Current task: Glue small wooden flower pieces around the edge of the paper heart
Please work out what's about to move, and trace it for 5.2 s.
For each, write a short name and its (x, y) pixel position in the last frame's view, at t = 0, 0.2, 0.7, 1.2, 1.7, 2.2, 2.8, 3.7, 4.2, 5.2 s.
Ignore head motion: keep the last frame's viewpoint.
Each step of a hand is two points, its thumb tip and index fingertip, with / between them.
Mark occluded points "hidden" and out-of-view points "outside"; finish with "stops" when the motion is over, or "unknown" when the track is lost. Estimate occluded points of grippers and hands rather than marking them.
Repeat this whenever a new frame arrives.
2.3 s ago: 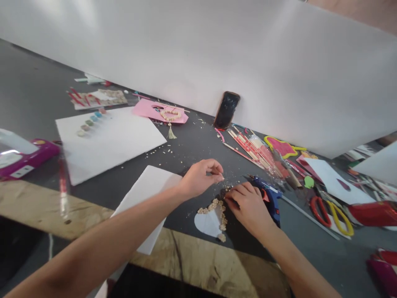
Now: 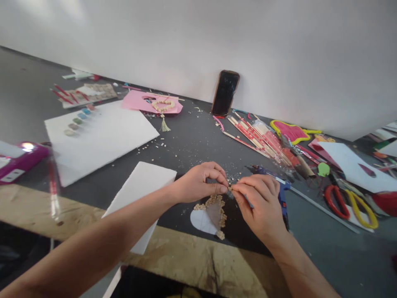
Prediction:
small wooden flower piece: (229, 189) (229, 189) (230, 188) (215, 174) stops
left hand: (228, 189)/(228, 189) (228, 189)/(228, 190) (229, 188)/(229, 189) (212, 162)/(211, 166) (204, 171)/(207, 174) (217, 174)/(217, 175) (219, 172)/(221, 174) (226, 177)/(222, 174) (220, 182)/(225, 181) (222, 178)/(222, 184)
right hand: (235, 189)/(233, 189) (234, 189)/(230, 188) (233, 190)/(231, 189) (254, 187)/(253, 193) (293, 185)/(291, 186) (277, 192)/(287, 207) (286, 187)/(288, 191) (228, 178)/(226, 181) (251, 181)/(249, 181) (241, 187)/(238, 188)

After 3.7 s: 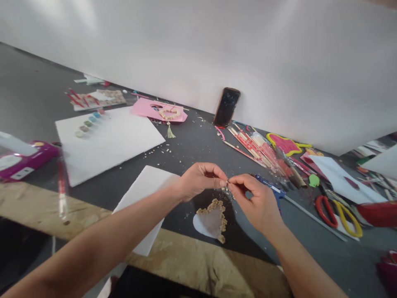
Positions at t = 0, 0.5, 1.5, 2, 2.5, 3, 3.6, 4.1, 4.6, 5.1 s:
blue hot glue gun: (270, 188) (270, 188) (270, 188) (270, 188) (270, 188) (270, 188) (270, 188) (272, 193) (297, 192) (292, 192)
left hand: (229, 183)/(225, 180) (221, 188)/(225, 187) (222, 184)/(222, 190) (223, 187)/(224, 191) (218, 169)/(218, 170) (219, 169)/(218, 167) (213, 182)/(216, 186) (212, 175)/(217, 178) (224, 182)/(225, 184) (228, 191)/(229, 191)
right hand: (230, 184)/(228, 187) (250, 188)/(248, 188) (241, 194)/(238, 194) (240, 193)/(238, 195) (250, 197)/(247, 199) (252, 201)/(248, 199) (267, 186)/(269, 183) (267, 202)/(278, 216) (297, 200)/(291, 204) (285, 201)/(281, 198)

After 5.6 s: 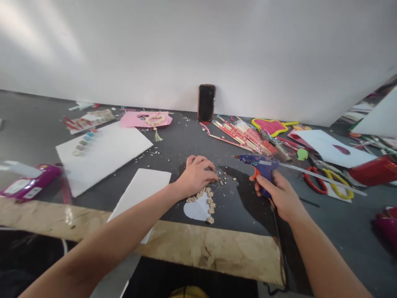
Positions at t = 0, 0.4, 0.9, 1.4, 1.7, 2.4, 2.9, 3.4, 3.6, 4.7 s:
blue hot glue gun: (262, 165) (256, 163) (236, 168) (235, 168) (235, 168) (238, 170) (237, 170) (264, 169) (256, 171) (256, 171)
small wooden flower piece: hidden (207, 162) (209, 164) (210, 166) (210, 166) (209, 166) (208, 164) (197, 152) (196, 150) (207, 164)
left hand: (214, 177)/(215, 182) (206, 163)/(207, 164) (208, 164)/(207, 164) (209, 165)/(209, 164) (209, 166)/(209, 165) (208, 165)/(208, 164) (208, 163)/(208, 163) (196, 152)/(197, 151) (196, 151)/(197, 151) (207, 164)/(207, 163)
right hand: (257, 174)/(256, 175) (253, 177)/(250, 175) (241, 182)/(237, 185) (239, 183)/(238, 187) (239, 182)/(238, 188) (240, 184)/(239, 190) (239, 184)/(236, 187) (273, 170)/(275, 182) (262, 178)/(268, 182) (217, 171)/(215, 169)

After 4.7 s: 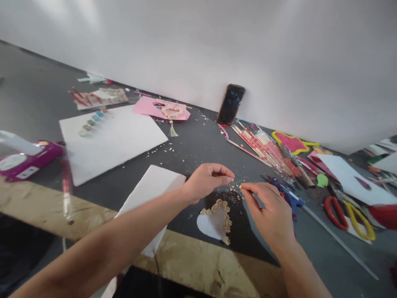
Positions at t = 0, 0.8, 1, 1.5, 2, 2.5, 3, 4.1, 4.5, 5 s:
small wooden flower piece: (233, 180) (236, 188) (236, 189) (236, 189) (237, 189) (237, 189) (237, 191) (240, 191) (240, 193) (232, 184)
left hand: (234, 180)/(233, 178) (236, 189)/(234, 182) (237, 189)/(234, 182) (236, 190)/(234, 181) (238, 188)/(233, 179) (238, 189)/(235, 179) (238, 192)/(234, 180) (240, 191)/(237, 193) (241, 192)/(238, 195) (232, 181)/(230, 183)

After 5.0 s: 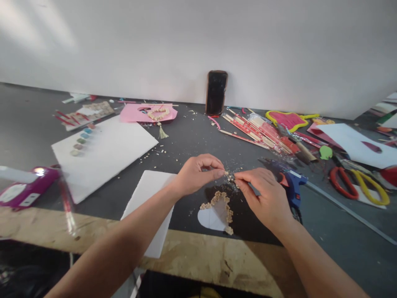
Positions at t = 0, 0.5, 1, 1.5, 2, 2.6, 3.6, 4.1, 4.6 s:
small wooden flower piece: (225, 173) (204, 164) (203, 163) (203, 163) (203, 163) (203, 163) (203, 163) (203, 163) hidden
tiny wooden petal piece: hidden hidden hidden hidden hidden (253, 179) (227, 171) (207, 149) (209, 151)
left hand: (224, 170)/(224, 172) (202, 161)/(203, 165) (196, 161)/(203, 163) (209, 161)/(211, 158) (215, 166)/(217, 166) (192, 155)/(205, 151) (226, 172)/(225, 177) (206, 149)/(209, 151) (210, 154)/(210, 151)
right hand: (239, 180)/(234, 178) (238, 180)/(232, 178) (240, 178)/(234, 177) (265, 171)/(263, 170) (259, 182)/(251, 179) (258, 179)/(254, 180) (236, 174)/(232, 175) (291, 188)/(293, 188) (285, 188)/(295, 196)

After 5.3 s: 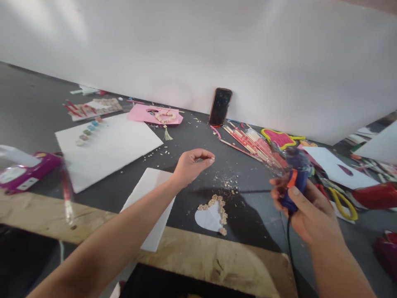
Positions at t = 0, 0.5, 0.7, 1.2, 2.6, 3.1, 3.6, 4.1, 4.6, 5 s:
blue hot glue gun: (297, 168) (269, 172) (264, 178) (260, 179) stops
tiny wooden petal piece: (213, 158) (218, 165) (220, 166) (221, 168) (214, 160) (215, 163) (207, 158) hidden hidden hidden
left hand: (214, 160)/(214, 159) (219, 166)/(216, 165) (220, 168)/(217, 167) (220, 169)/(220, 166) (215, 160)/(216, 157) (217, 164)/(217, 161) (206, 160)/(210, 159) (202, 162)/(209, 163) (202, 163)/(208, 166) (205, 163)/(209, 164)
right hand: (290, 184)/(286, 178) (257, 187)/(250, 190) (252, 195)/(245, 191) (250, 196)/(242, 194) (250, 196)/(243, 194) (251, 196)/(244, 193) (252, 194)/(245, 191) stops

